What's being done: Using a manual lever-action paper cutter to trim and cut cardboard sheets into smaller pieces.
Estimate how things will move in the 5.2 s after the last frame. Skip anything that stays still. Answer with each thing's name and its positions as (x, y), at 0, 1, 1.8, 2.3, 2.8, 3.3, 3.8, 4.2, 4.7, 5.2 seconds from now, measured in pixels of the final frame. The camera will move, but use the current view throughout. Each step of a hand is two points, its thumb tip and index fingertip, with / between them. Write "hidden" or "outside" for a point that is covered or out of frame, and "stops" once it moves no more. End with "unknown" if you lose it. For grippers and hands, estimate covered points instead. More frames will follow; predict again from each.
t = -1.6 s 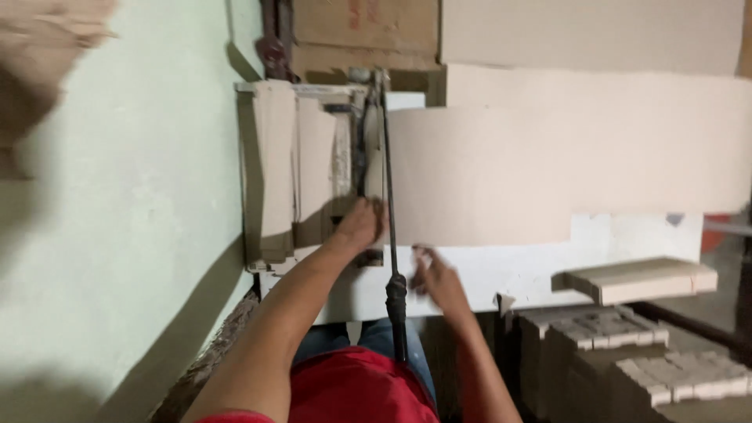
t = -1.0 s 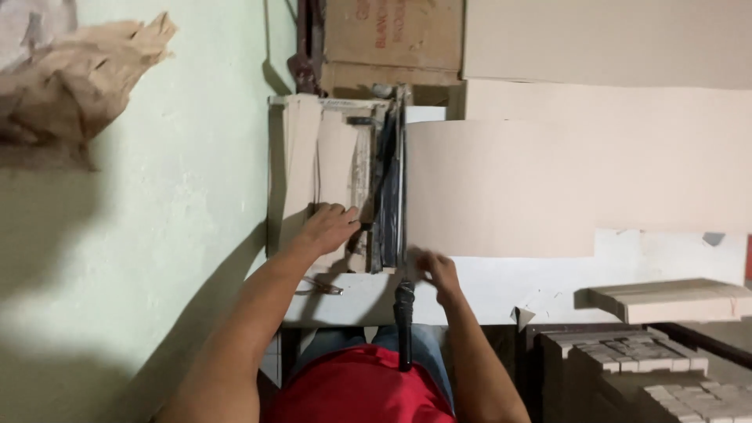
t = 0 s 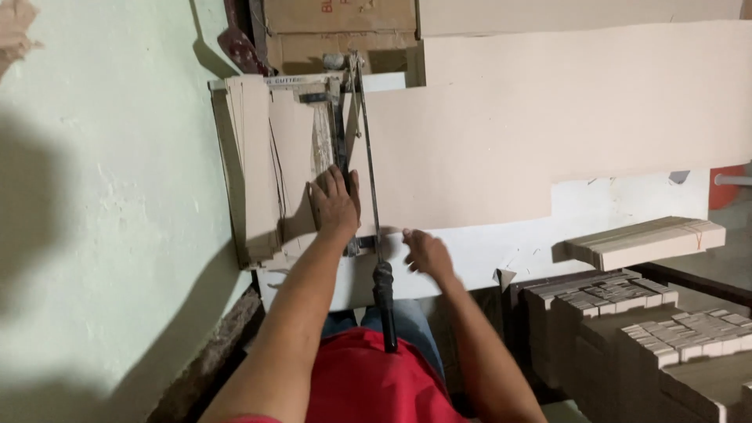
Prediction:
paper cutter blade lever with black handle: (380, 253) (380, 253) (380, 253) (375, 220) (378, 246) (378, 246) (375, 243) (377, 239) (378, 245) (378, 245)
beige cardboard sheet: (452, 156) (462, 156) (451, 157) (451, 157) (457, 161) (444, 160) (442, 156) (442, 156) (447, 159) (433, 157)
narrow cardboard strip: hidden (314, 168) (294, 160) (294, 160) hidden hidden hidden hidden hidden hidden
narrow cardboard strip: hidden hidden hidden (359, 159) (329, 173) (295, 160) (295, 160) hidden hidden hidden
narrow cardboard strip: hidden hidden hidden hidden hidden hidden hidden (355, 157) (301, 163) (297, 158)
left hand: (357, 225)/(343, 181) (335, 236)/(333, 231) (360, 221)/(343, 179) (358, 220)/(352, 168) (346, 229)/(340, 234) (348, 215)/(350, 180) (358, 224)/(354, 166) (362, 216)/(357, 176) (325, 223)/(326, 220) (360, 213)/(355, 167)
right hand: (402, 231)/(404, 246) (459, 214)/(462, 228) (396, 241)/(400, 239) (376, 282)/(385, 248) (454, 221)/(465, 231) (432, 224)/(429, 228) (357, 296)/(387, 251) (372, 292)/(394, 254) (452, 219)/(458, 226) (423, 223)/(421, 227)

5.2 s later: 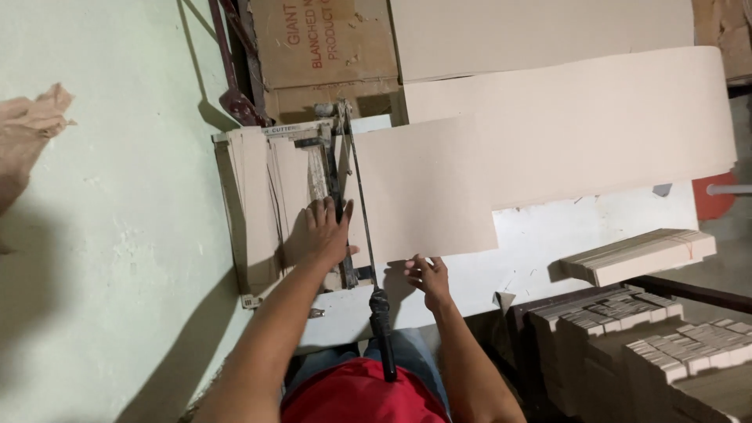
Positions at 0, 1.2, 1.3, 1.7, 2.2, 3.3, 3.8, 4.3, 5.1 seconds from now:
beige cardboard sheet: (421, 190) (423, 188) (423, 190) (412, 197) (415, 193) (415, 193) (415, 193) (415, 193) (402, 200)
narrow cardboard strip: hidden (324, 209) (305, 211) (294, 203) (294, 203) hidden hidden hidden hidden
narrow cardboard strip: hidden hidden hidden hidden hidden (355, 210) (356, 214) (313, 228) (291, 200)
left hand: (356, 247)/(348, 205) (342, 246)/(342, 250) (326, 263)/(326, 261) (355, 246)/(348, 210) (355, 255)/(348, 201) (343, 257)/(360, 244) (342, 270)/(343, 250) (322, 234)/(298, 221) (336, 238)/(343, 213)
right hand: (416, 253)/(416, 257) (433, 253)/(436, 260) (441, 245)/(445, 256) (417, 255)/(415, 262) (354, 331)/(382, 281) (385, 272)/(389, 271) (372, 274)/(373, 269) (357, 296)/(360, 290) (412, 260)/(412, 267)

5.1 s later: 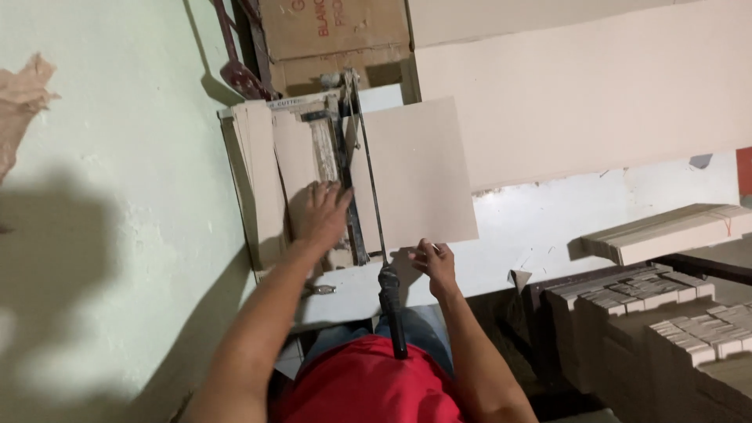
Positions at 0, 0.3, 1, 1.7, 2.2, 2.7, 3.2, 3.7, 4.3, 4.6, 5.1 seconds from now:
paper cutter blade lever with black handle: (384, 253) (384, 253) (381, 230) (384, 254) (384, 254) (380, 235) (387, 255) (387, 255) (387, 255) (385, 252) (386, 244)
beige cardboard sheet: (411, 175) (407, 163) (416, 156) (417, 168) (397, 167) (407, 165) (407, 165) (415, 184) (391, 174) (396, 169) (396, 169)
narrow cardboard strip: hidden hidden (361, 167) (306, 190) (304, 183) (304, 183) (304, 183) hidden hidden hidden hidden
narrow cardboard strip: hidden hidden hidden hidden hidden (357, 170) (363, 180) (302, 189) (299, 177) (299, 177) hidden
left hand: (343, 215)/(350, 190) (368, 226)/(354, 177) (362, 224)/(353, 177) (321, 233)/(326, 221) (371, 225)/(357, 176) (365, 227)/(357, 176) (372, 228)/(373, 213) (311, 225)/(328, 213) (371, 226)/(352, 181) (365, 230)/(345, 191) (370, 226)/(365, 179)
right hand: (422, 237)/(422, 244) (416, 228)/(415, 238) (385, 293)/(394, 257) (448, 218)/(450, 228) (416, 225)/(414, 239) (381, 290)/(391, 260) (420, 243)/(433, 225) (456, 234)/(461, 217) (427, 224)/(433, 203) (370, 299)/(404, 253) (384, 302)/(404, 262)

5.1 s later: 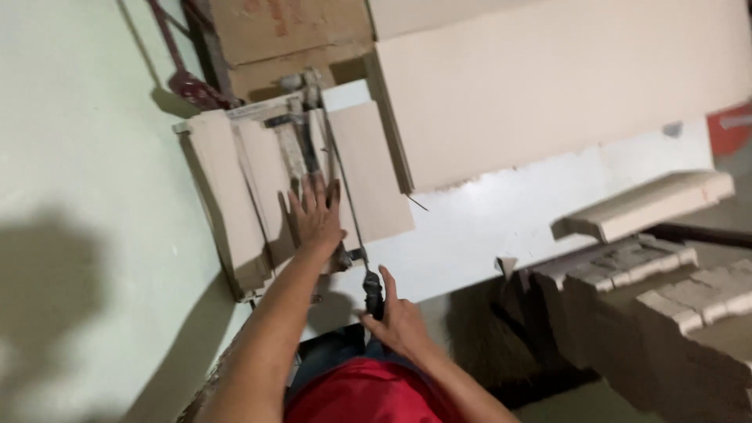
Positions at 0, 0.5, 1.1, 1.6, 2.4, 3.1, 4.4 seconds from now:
beige cardboard sheet: (372, 173) (368, 175) (364, 206) (356, 187) (361, 177) (361, 177) (361, 203)
narrow cardboard strip: (334, 176) (290, 211) (271, 197) (271, 197) hidden hidden hidden
narrow cardboard strip: hidden hidden hidden hidden (331, 185) (339, 186) (271, 192)
left hand: (347, 236)/(337, 189) (327, 268)/(326, 267) (323, 242)/(324, 220) (344, 242)/(319, 206) (352, 240)/(359, 222) (353, 233)/(364, 205) (312, 234)/(307, 211)
right hand: (365, 317)/(383, 272) (379, 236)/(412, 205) (398, 239)/(397, 231) (390, 229)/(396, 209) (360, 310)/(376, 270) (366, 239)/(368, 236) (384, 241)/(384, 235)

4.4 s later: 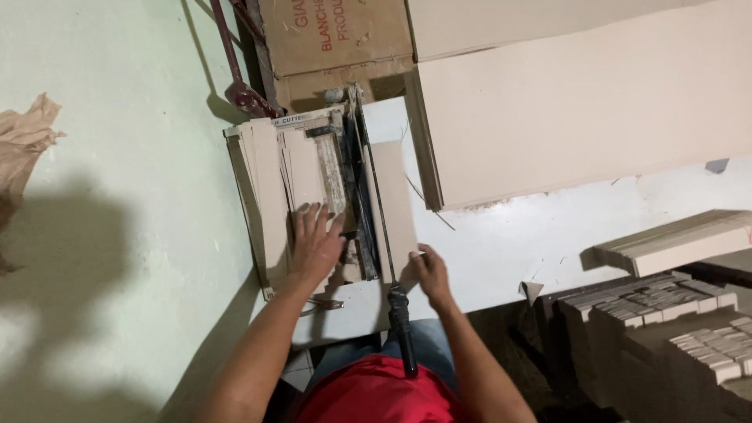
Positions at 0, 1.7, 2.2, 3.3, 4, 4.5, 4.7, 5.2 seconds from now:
paper cutter blade lever with black handle: (392, 277) (392, 277) (392, 277) (392, 266) (392, 274) (396, 260) stops
beige cardboard sheet: (392, 211) (390, 180) (393, 196) (368, 188) (367, 194) (350, 200) (308, 218) (301, 206)
narrow cardboard strip: hidden (352, 202) (317, 213) (306, 195) hidden hidden hidden hidden
left hand: (343, 237)/(340, 215) (364, 277)/(359, 273) (337, 274)/(339, 280) (372, 245)/(362, 191) (375, 250)/(388, 225) (338, 276)/(350, 268) (315, 267)/(329, 251) (316, 255)/(322, 234)
right hand: (412, 249)/(411, 244) (402, 228)/(410, 225) (402, 235)/(406, 234) (384, 305)/(412, 264) (395, 334)/(408, 288) (482, 339)/(490, 328) (490, 352)/(497, 341) (490, 399)/(495, 390)

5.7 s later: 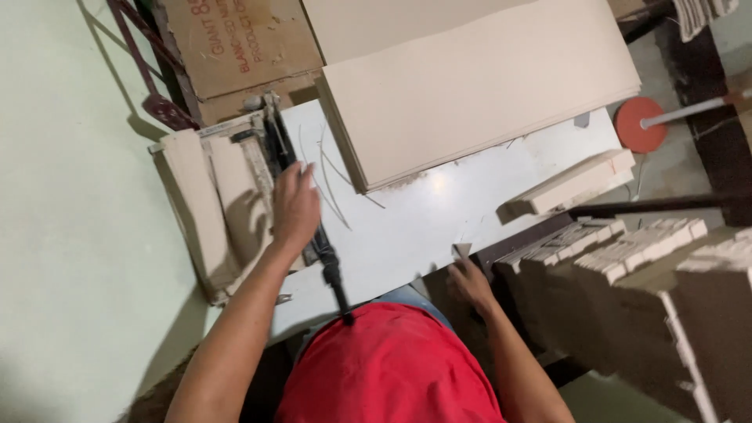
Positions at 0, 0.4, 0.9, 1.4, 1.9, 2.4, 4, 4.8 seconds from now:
beige cardboard sheet: (482, 85) (482, 85) (500, 79) (514, 75) (512, 51) (502, 138) (422, 111) (422, 111)
left hand: (317, 191)/(314, 171) (400, 180)/(372, 169) (380, 168)/(371, 166) (395, 161)/(390, 160) (390, 161)/(377, 156) (280, 264)/(273, 255) (304, 226)/(289, 182) (298, 210)/(309, 205)
right hand: (442, 270)/(450, 264) (473, 250)/(471, 245) (481, 246)/(480, 243) (471, 147)/(462, 153) (492, 141)/(486, 145) (432, 224)/(435, 229) (324, 245)/(334, 230) (339, 242)/(344, 231)

